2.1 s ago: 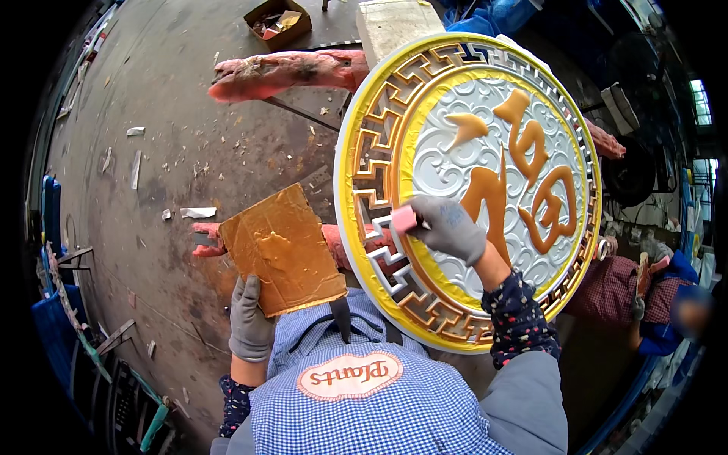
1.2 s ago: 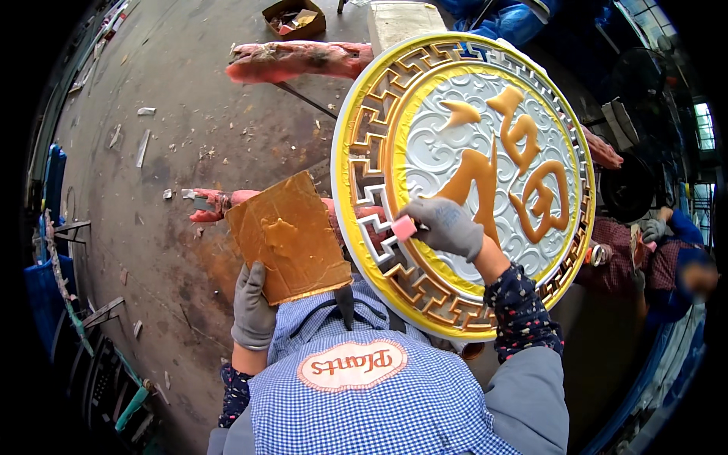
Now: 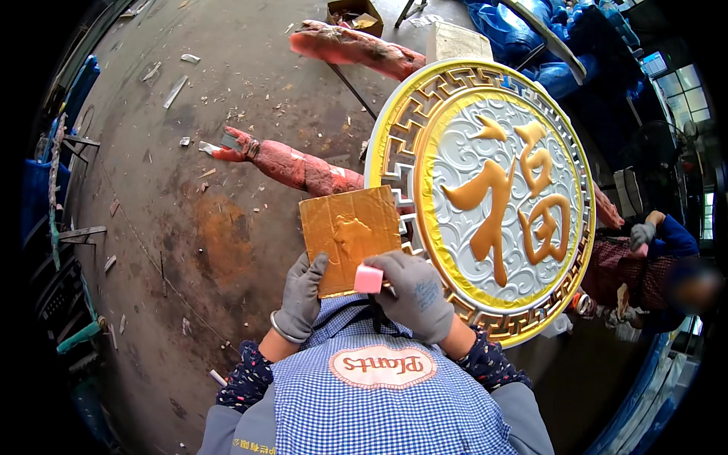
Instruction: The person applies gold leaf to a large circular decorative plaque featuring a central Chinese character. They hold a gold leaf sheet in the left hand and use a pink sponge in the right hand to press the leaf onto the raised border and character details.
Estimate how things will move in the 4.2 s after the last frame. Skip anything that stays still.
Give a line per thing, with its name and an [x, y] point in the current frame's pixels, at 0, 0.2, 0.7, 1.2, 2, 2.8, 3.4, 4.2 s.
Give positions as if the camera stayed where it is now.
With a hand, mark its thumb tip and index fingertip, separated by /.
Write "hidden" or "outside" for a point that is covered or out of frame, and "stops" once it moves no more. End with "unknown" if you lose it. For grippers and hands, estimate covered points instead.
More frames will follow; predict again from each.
gold-coated cardboard square: [351, 240] [344, 239] [309, 218] [302, 211] [296, 214] stops
pink sponge: [369, 279] [400, 249] [421, 143] [412, 140] [399, 135] [410, 138] [393, 177] [400, 199]
left hand: [321, 256]/[332, 246] [313, 256]/[326, 246] [279, 237]/[292, 232] [272, 229]/[285, 225] [267, 234]/[280, 227] stops
right hand: [376, 284]/[372, 262] [386, 270]/[386, 249] [415, 153]/[422, 142] [412, 150]/[416, 135] [400, 142]/[403, 129] [402, 151]/[408, 139] [397, 178]/[393, 165] [408, 197]/[400, 180]

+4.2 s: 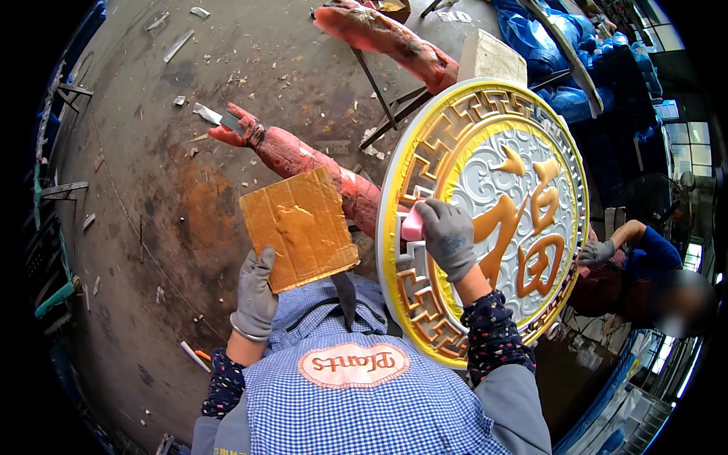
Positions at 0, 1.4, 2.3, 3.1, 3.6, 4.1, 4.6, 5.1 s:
pink sponge: [413, 224] [430, 179] [435, 177] [423, 195] [437, 196] [434, 169] [439, 149] [437, 179]
right hand: [422, 222]/[417, 205] [424, 192]/[433, 182] [435, 190]/[444, 180] [433, 189]/[428, 177] [447, 193]/[439, 179] [439, 171]/[440, 159] [435, 161]/[443, 151] [438, 186]/[441, 174]

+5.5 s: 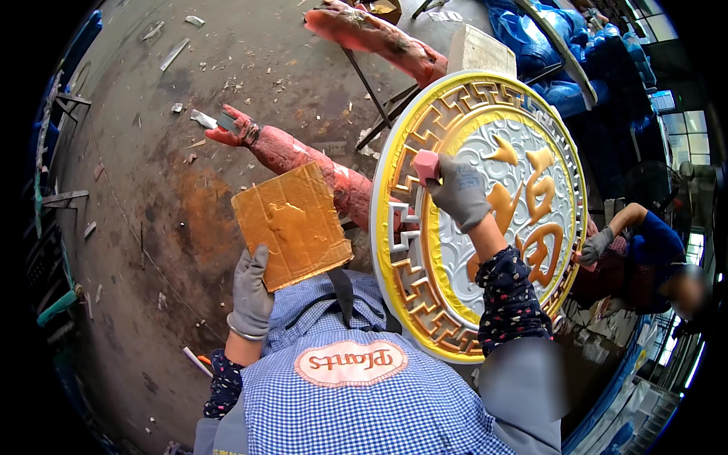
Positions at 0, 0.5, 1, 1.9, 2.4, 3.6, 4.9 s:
gold-coated cardboard square: [291, 225] [296, 230] [299, 236] [333, 241] [340, 249] [315, 240] [308, 241]
pink sponge: [427, 166] [415, 170] [403, 208] [367, 239] [355, 280] [417, 190] [395, 206]
left hand: [260, 248]/[271, 236] [262, 252]/[274, 240] [267, 259]/[280, 246] [303, 259]/[314, 248] [309, 263]/[320, 252] [283, 259]/[296, 250] [277, 261]/[289, 249]
right hand: [425, 179]/[434, 168] [418, 181]/[426, 170] [416, 210]/[417, 200] [360, 253]/[362, 234] [364, 285]/[357, 267] [424, 187]/[420, 175] [409, 206]/[403, 192]

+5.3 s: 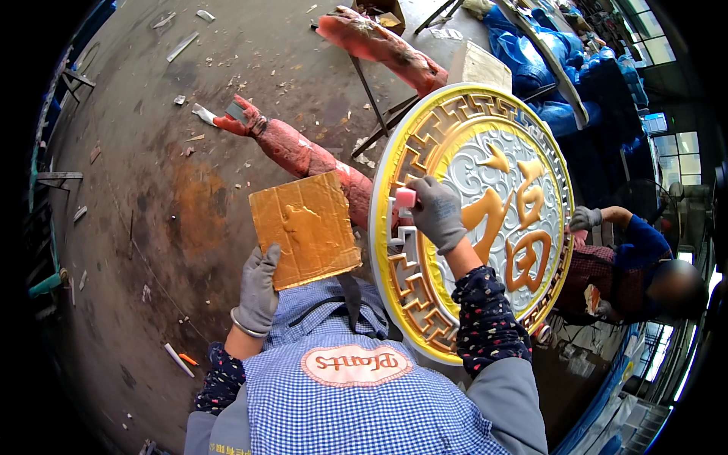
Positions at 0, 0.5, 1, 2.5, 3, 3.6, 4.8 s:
pink sponge: [406, 198] [418, 186] [402, 188] [395, 248] [391, 237] [400, 248] [422, 215]
right hand: [411, 198]/[411, 187] [414, 195]/[418, 182] [402, 197]/[406, 184] [400, 250]/[394, 235] [397, 240]/[394, 226] [404, 249]/[400, 234] [416, 227]/[423, 216]

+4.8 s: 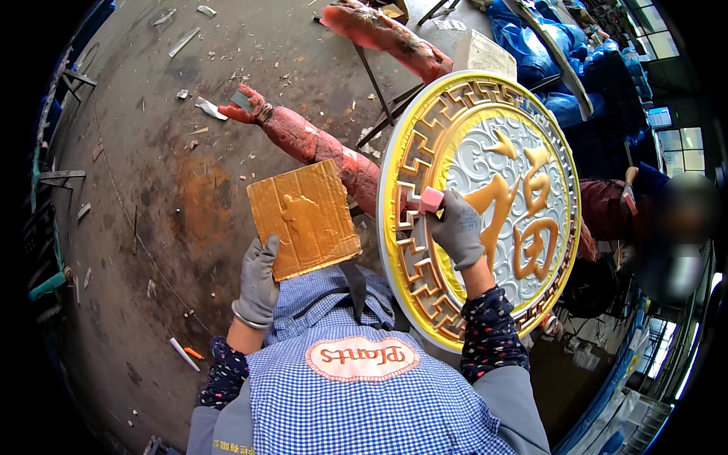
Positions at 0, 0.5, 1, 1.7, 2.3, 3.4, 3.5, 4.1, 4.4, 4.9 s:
gold-coated cardboard square: [304, 220] [304, 220] [302, 220] [300, 219] [303, 219] [302, 220] [302, 220] [305, 217] [312, 215] [335, 214]
pink sponge: [430, 200] [411, 209] [397, 229] [410, 203] [414, 186] [434, 183] [438, 178] [413, 177] [427, 185] [380, 213]
left hand: [270, 238]/[283, 228] [271, 238]/[284, 230] [269, 240]/[282, 229] [268, 238]/[280, 228] [271, 236]/[283, 229] [270, 238]/[281, 229] [269, 238]/[281, 229] [272, 234]/[285, 222] [277, 234]/[289, 224] [304, 229]/[316, 221]
right hand: [425, 213]/[432, 201] [416, 216]/[420, 204] [413, 222]/[411, 213] [420, 206]/[418, 194] [419, 195]/[423, 185] [435, 190]/[438, 180] [437, 186]/[441, 177] [423, 187]/[426, 178] [421, 200]/[427, 185] [373, 229]/[376, 207]

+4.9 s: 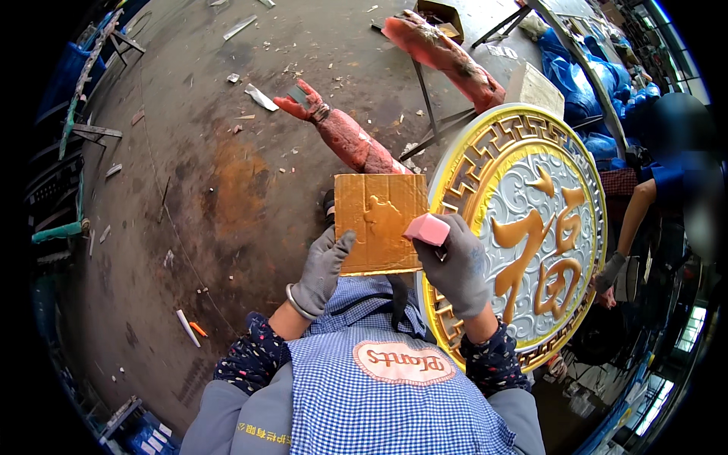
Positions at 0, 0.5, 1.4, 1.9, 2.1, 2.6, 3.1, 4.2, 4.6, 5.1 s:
gold-coated cardboard square: [380, 223] [379, 230] [364, 221] [363, 221] [363, 222] [355, 220] stops
pink sponge: [427, 230] [401, 241] [461, 202] [462, 203] [460, 205] [465, 204] [452, 209] [450, 237] [452, 240] [457, 214]
left hand: [349, 232]/[359, 226] [349, 237]/[360, 231] [332, 229]/[342, 224] [330, 229]/[339, 224] [329, 231]/[339, 224] [323, 230]/[333, 225] [322, 232]/[332, 226] [323, 236]/[334, 229] [325, 235]/[334, 231] [319, 235]/[331, 229]
right hand: [417, 243]/[424, 223] [406, 251]/[407, 232] [466, 213]/[470, 202] [464, 215]/[472, 206] [461, 215]/[468, 205] [467, 215]/[472, 202] [455, 216]/[458, 203] [460, 237]/[458, 224] [466, 237]/[461, 226] [455, 229]/[464, 223]

